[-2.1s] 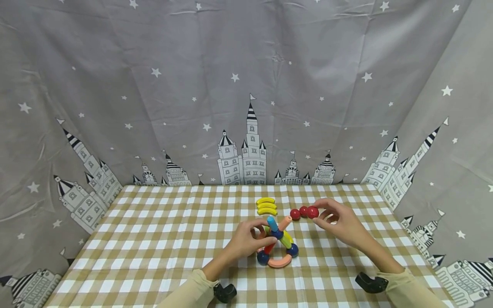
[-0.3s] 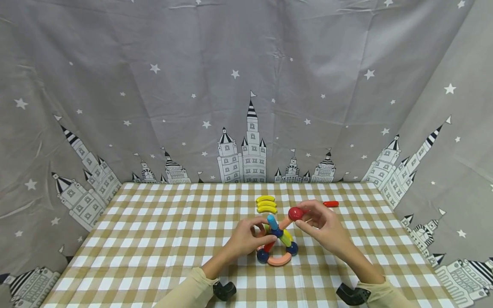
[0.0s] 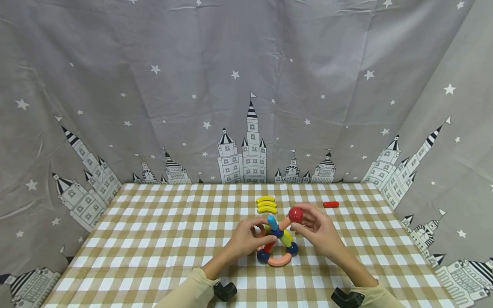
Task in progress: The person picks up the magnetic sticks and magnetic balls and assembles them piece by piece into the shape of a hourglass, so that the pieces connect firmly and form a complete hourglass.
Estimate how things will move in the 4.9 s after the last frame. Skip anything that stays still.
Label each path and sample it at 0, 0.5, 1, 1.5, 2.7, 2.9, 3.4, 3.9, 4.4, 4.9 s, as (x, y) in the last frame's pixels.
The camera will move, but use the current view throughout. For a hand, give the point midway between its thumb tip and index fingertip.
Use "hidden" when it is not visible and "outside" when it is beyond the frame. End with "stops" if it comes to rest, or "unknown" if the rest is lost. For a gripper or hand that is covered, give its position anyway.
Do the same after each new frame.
multicolored magnetic stick-and-ball structure: (278, 240) (278, 241) (283, 242) (301, 250) (311, 252) stops
red magnetic ball: (296, 215) (295, 215) (300, 216) (321, 224) (334, 227) stops
left hand: (267, 231) (267, 231) (273, 233) (290, 239) (283, 218) (287, 214) stops
right hand: (282, 215) (274, 225) (278, 227) (297, 235) (305, 239) stops

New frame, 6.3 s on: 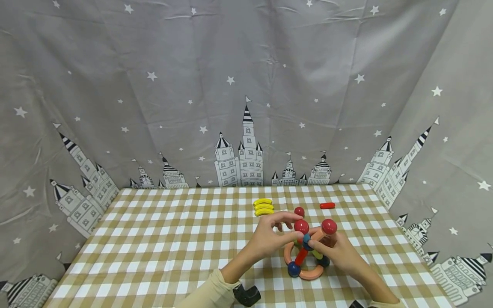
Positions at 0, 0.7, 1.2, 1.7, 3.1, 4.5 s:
yellow curved magnetic stick: (264, 211) (264, 211) (264, 211) (265, 212) (266, 222) (270, 220)
left hand: (292, 225) (280, 215) (258, 206) (254, 210) (252, 223) (263, 221)

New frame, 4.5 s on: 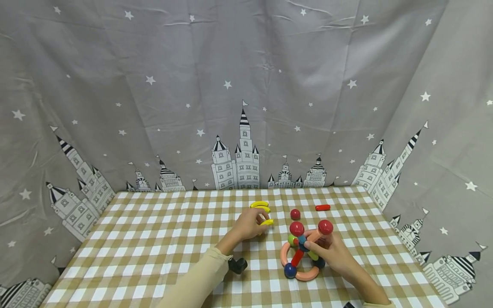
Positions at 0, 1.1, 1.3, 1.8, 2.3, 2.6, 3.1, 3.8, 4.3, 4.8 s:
red magnetic ball: (325, 228) (325, 228) (325, 228) (325, 227) (325, 227) (325, 227) (325, 227) (325, 227) (317, 218) (310, 213)
yellow curved magnetic stick: (267, 222) (286, 211) (291, 209) (296, 210) (297, 210) (296, 210) (295, 210) (295, 211) (293, 218) (295, 219)
left hand: (259, 223) (282, 209) (288, 207) (292, 207) (292, 208) (290, 208) (289, 208) (288, 208) (286, 214) (288, 215)
right hand: (294, 240) (295, 240) (295, 241) (296, 240) (295, 240) (295, 241) (295, 241) (304, 234) (302, 226) (298, 225)

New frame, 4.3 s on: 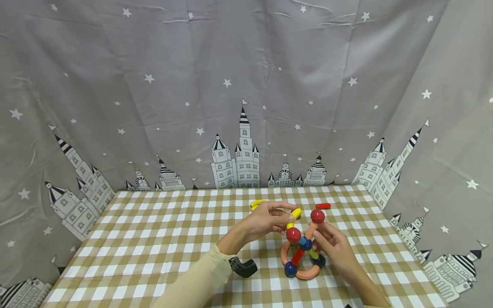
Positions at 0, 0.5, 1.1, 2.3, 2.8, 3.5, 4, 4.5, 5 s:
red magnetic ball: (317, 216) (310, 212) (309, 212) (295, 212) (294, 212) (293, 213) (293, 213) (289, 215) (286, 216)
red magnetic ball: (293, 235) (295, 237) (296, 237) (290, 242) (289, 242) (289, 243) (288, 243) (286, 245) (285, 247)
yellow curved magnetic stick: (293, 216) (295, 218) (296, 219) (286, 224) (285, 225) (284, 225) (284, 225) (281, 227) (279, 229)
left hand: (286, 213) (288, 214) (288, 215) (276, 220) (275, 220) (274, 222) (274, 222) (271, 223) (269, 225)
right hand: (302, 225) (298, 224) (297, 224) (298, 238) (298, 240) (298, 240) (298, 241) (308, 219) (310, 203)

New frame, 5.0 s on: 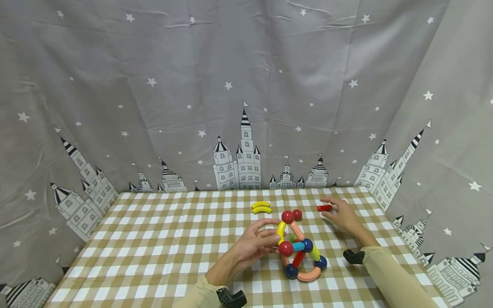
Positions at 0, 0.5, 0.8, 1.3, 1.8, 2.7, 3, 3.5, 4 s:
short red magnetic stick: (324, 208) (322, 208) (322, 208) (323, 208) (326, 216) (312, 234) stops
right hand: (311, 205) (310, 209) (310, 210) (312, 207) (316, 215) (304, 233) (302, 234) (304, 230) (297, 214)

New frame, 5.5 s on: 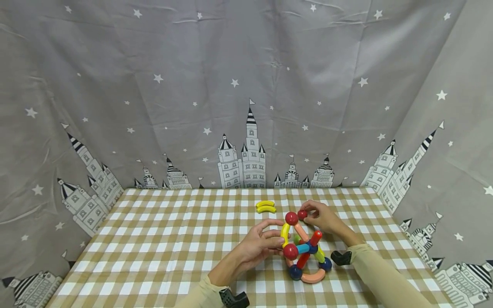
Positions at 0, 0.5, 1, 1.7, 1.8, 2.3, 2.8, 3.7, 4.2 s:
red magnetic ball: (302, 215) (312, 216) (320, 220) (327, 222) (327, 223) (321, 228) (316, 228) stops
right hand: (293, 214) (302, 216) (311, 221) (319, 223) (318, 224) (313, 229) (308, 228) (311, 234) (311, 254)

